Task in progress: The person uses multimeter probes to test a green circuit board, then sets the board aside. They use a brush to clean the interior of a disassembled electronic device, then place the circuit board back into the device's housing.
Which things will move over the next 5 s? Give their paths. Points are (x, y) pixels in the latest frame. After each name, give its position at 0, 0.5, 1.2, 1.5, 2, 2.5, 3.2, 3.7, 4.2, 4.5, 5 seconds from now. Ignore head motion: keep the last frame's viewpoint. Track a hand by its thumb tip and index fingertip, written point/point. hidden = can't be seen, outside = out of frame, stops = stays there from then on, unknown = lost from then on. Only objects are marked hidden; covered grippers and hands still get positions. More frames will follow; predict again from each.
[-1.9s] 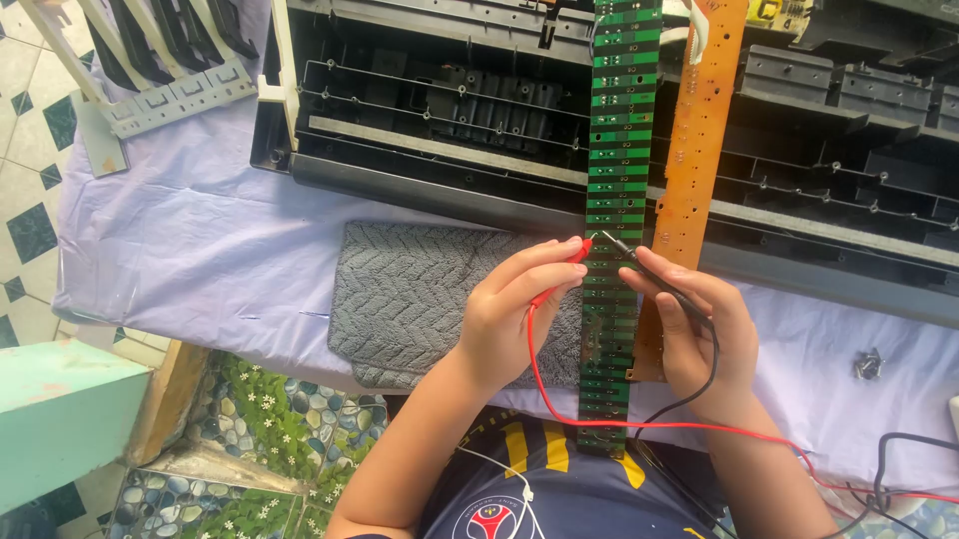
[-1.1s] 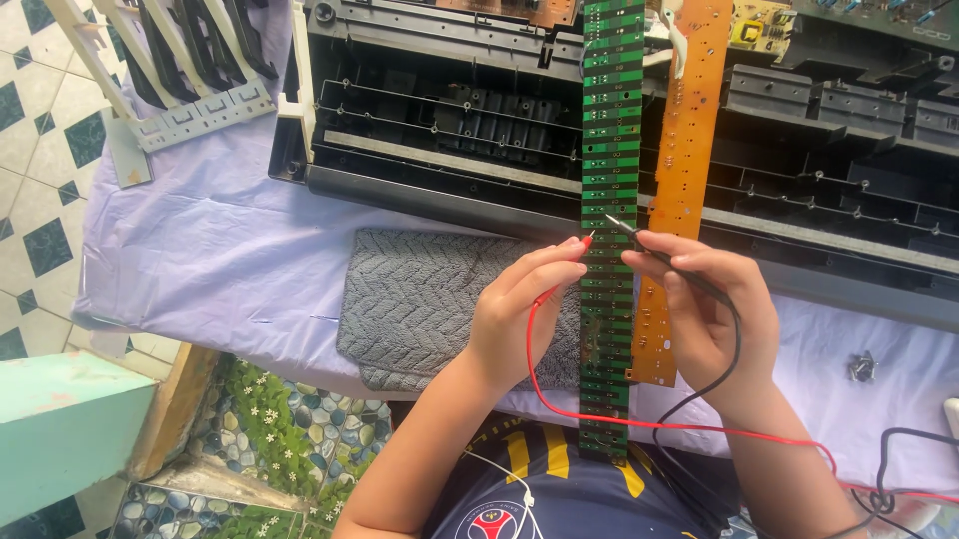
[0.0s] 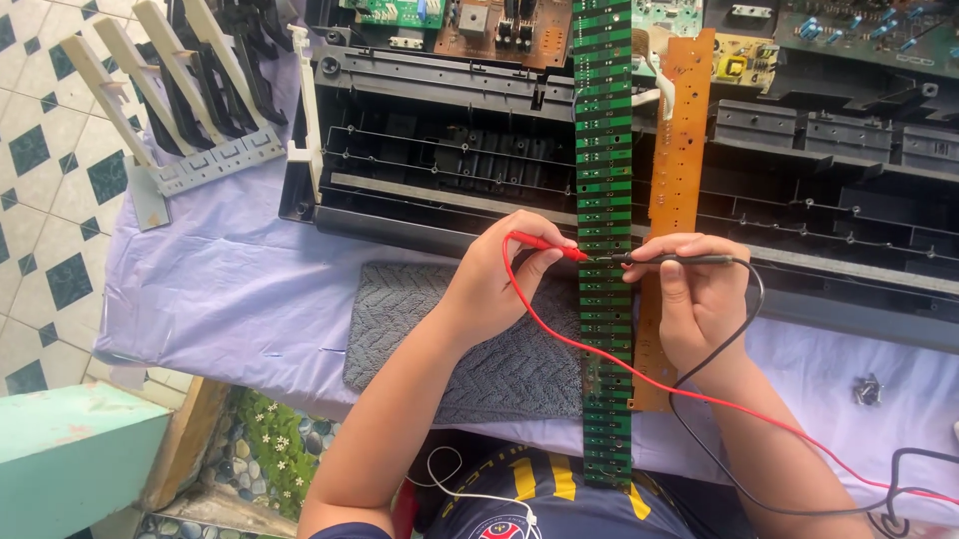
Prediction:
red multimeter probe: (554, 249) (550, 251) (548, 244) (549, 245) (547, 244) (545, 241) (549, 161) (558, 141) (549, 127) (547, 115) (544, 100)
black multimeter probe: (667, 259) (659, 259) (661, 256) (651, 256) (654, 248) (674, 157) (658, 113) (665, 115) (668, 110) (662, 94) (630, 97)
left hand: (560, 247)/(564, 246) (555, 253)/(558, 252) (555, 247)/(557, 247) (556, 247)/(558, 248) (560, 244)/(564, 243) (556, 239)/(558, 241) (550, 153)/(556, 160) (566, 133)/(573, 133) (548, 124)/(559, 126) (551, 116)/(572, 111) (553, 105)/(582, 81)
right hand: (669, 256)/(675, 258) (668, 260)/(676, 261) (669, 258)/(678, 256) (656, 260)/(666, 257) (661, 257)/(661, 250) (679, 160)/(676, 155) (684, 97)/(667, 98) (688, 104)/(669, 104) (698, 104)/(682, 102) (676, 104)/(655, 95) (640, 115)/(625, 90)

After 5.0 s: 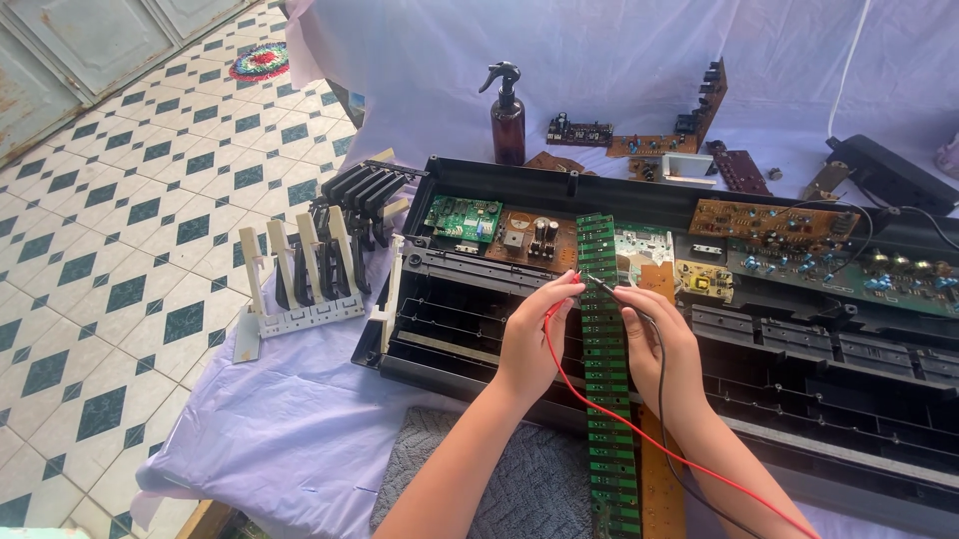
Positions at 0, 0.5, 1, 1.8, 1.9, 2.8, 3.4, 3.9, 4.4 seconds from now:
left hand: (569, 299)/(588, 286) (568, 297)/(584, 292) (567, 305)/(580, 299) (563, 295)/(575, 288) (555, 291)/(567, 288) (555, 289)/(564, 286) (562, 293)/(575, 290) (561, 299)/(576, 297) (563, 304)/(578, 301)

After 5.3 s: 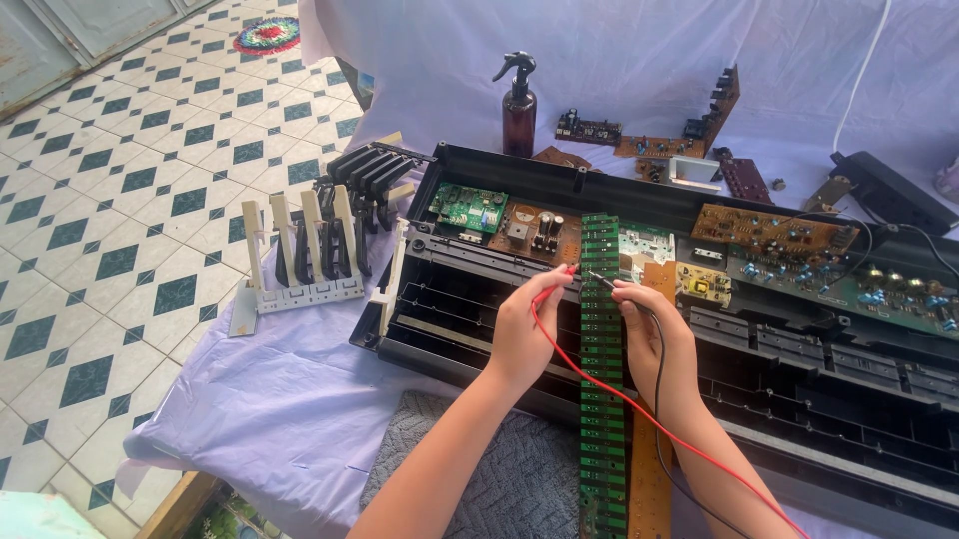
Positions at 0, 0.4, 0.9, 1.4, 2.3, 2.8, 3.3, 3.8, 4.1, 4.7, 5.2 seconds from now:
red multimeter probe: (553, 286) (574, 250) (575, 258) (568, 251) (568, 254) (570, 254) (568, 258) (567, 260) stops
black multimeter probe: (619, 292) (619, 290) (630, 275) (620, 251) (617, 255) (619, 256) (619, 260) (617, 263) stops
left hand: (564, 287)/(576, 281) (580, 253)/(590, 247) (582, 261)/(590, 256) (576, 255)/(582, 250) (575, 259)/(585, 255) (576, 258)/(585, 252) (574, 261)/(575, 256) (573, 264)/(567, 259) (574, 264)/(566, 259) stops
right hand: (626, 303)/(614, 293) (630, 299)/(616, 287) (618, 278)/(604, 266) (620, 255)/(608, 245) (614, 258)/(602, 249) (616, 260)/(604, 252) (614, 259)/(603, 256) (611, 262)/(601, 257) (611, 263)/(600, 259) (608, 265)/(600, 264) (610, 266)/(600, 267)

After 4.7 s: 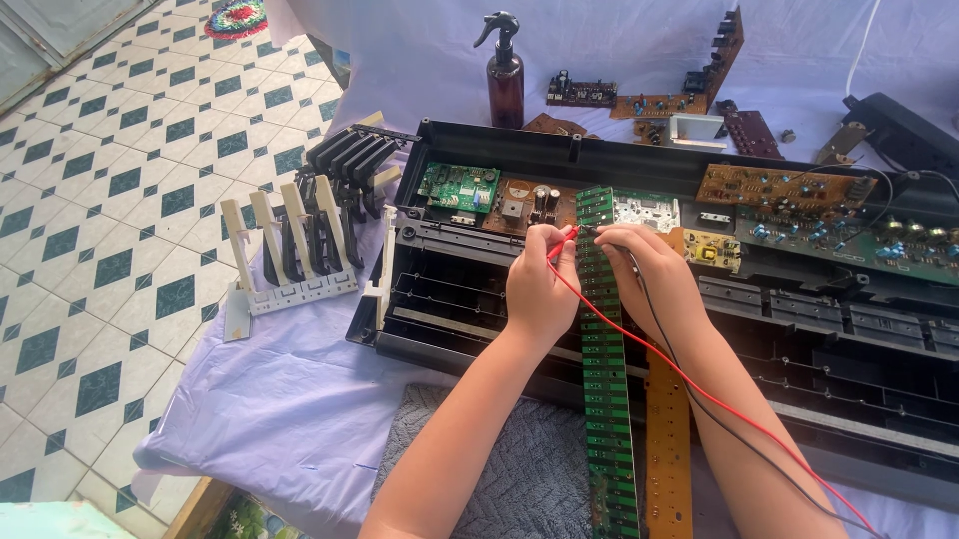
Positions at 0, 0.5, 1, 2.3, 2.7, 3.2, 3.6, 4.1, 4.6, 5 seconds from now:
red multimeter probe: (562, 244) (562, 247) (564, 243) (684, 227) (721, 221) (715, 222) (719, 220) (775, 309) (709, 357) (729, 369)
black multimeter probe: (613, 244) (616, 247) (621, 247) (685, 253) (729, 235) (709, 244) (705, 252) (802, 318) (680, 368) (726, 392)
long green circuit board: (604, 356) (604, 356) (604, 356) (604, 365) (603, 367) (591, 357) (582, 358) (582, 367) (599, 363) (615, 368)
left hand: (571, 244)/(564, 244) (568, 245)/(559, 248) (568, 244)/(564, 240) (574, 244)/(574, 218) (617, 264)/(578, 229) (612, 275)/(579, 222) (592, 270)/(583, 214) (576, 271)/(579, 216) (605, 276)/(614, 219) (643, 262)/(633, 241)
right hand: (606, 244)/(598, 243) (608, 245)/(598, 246) (614, 241)/(604, 238) (676, 233)/(664, 238) (723, 212)/(700, 222) (702, 211)/(696, 224) (703, 217)/(682, 237) (771, 273)/(746, 320) (677, 370)/(686, 368) (685, 375)/(674, 383)

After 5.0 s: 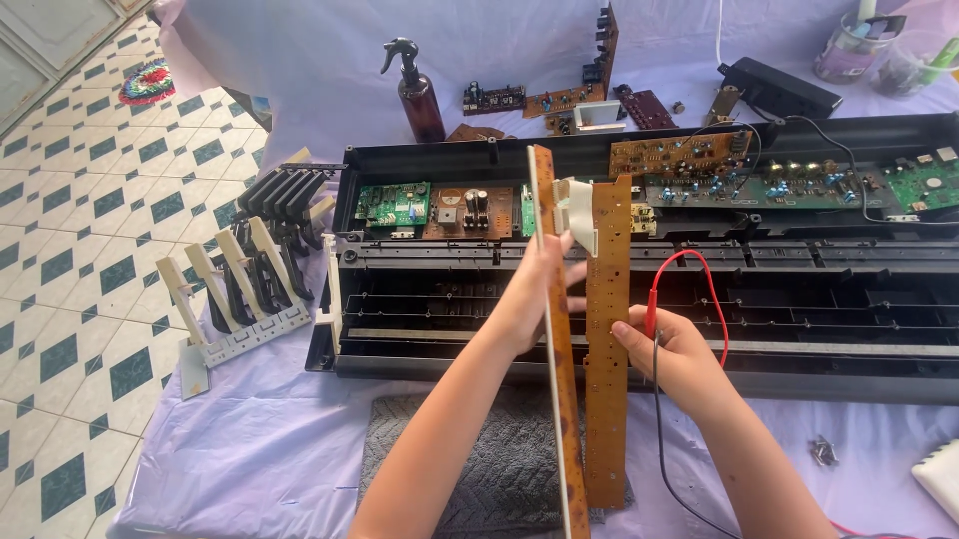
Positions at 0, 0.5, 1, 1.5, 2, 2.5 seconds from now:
long green circuit board: (559, 337) (554, 340) (508, 223) (530, 145) (521, 185) (562, 193)
long orange circuit board: (607, 335) (593, 334) (503, 251) (547, 165) (514, 182) (568, 203)
left hand: (556, 234)/(552, 219) (597, 269)/(556, 215) (553, 215)/(561, 142) (543, 159)/(596, 113) (582, 188)/(641, 169) (567, 225)/(593, 138)
right hand: (617, 328)/(610, 337) (615, 314)/(617, 310) (621, 312)/(617, 308) (629, 307)/(622, 304) (621, 313)/(616, 315) (624, 313)/(616, 310)

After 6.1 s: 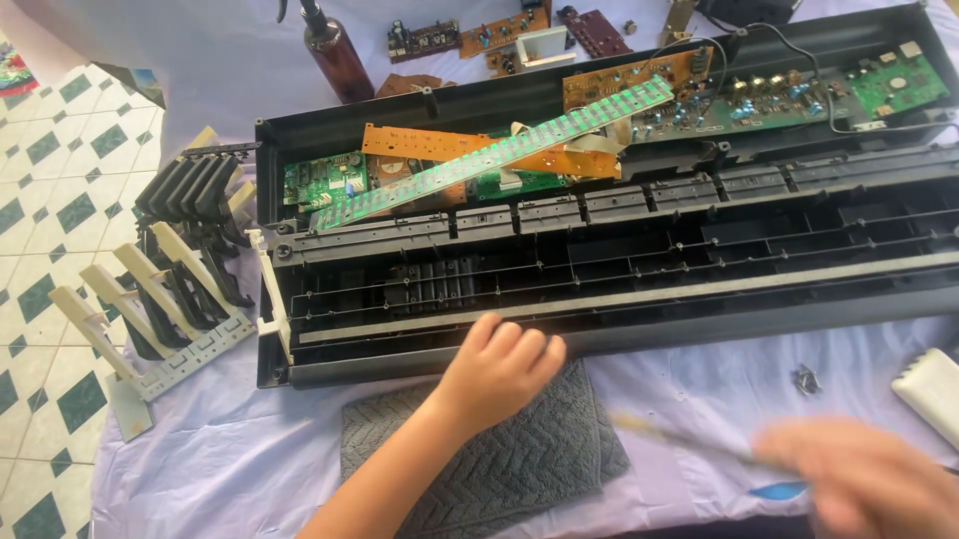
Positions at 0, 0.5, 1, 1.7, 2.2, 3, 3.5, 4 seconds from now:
small paintbrush: (712, 448) (629, 244) (544, 260) (504, 251) (496, 234) (521, 253) (513, 253) (476, 273)
left hand: (542, 344)/(553, 346) (547, 343)/(560, 337) (538, 372)/(550, 377) (534, 384)/(539, 388) (534, 391)/(540, 392) (535, 383)/(539, 390) (543, 386)/(549, 398) (551, 398)/(555, 404)
right hand: (834, 503)/(788, 446) (626, 243)/(616, 238) (557, 283)/(541, 269) (503, 257)/(494, 257) (494, 245)/(485, 242) (519, 245)/(512, 246) (512, 246)/(503, 256) (479, 289)/(474, 286)

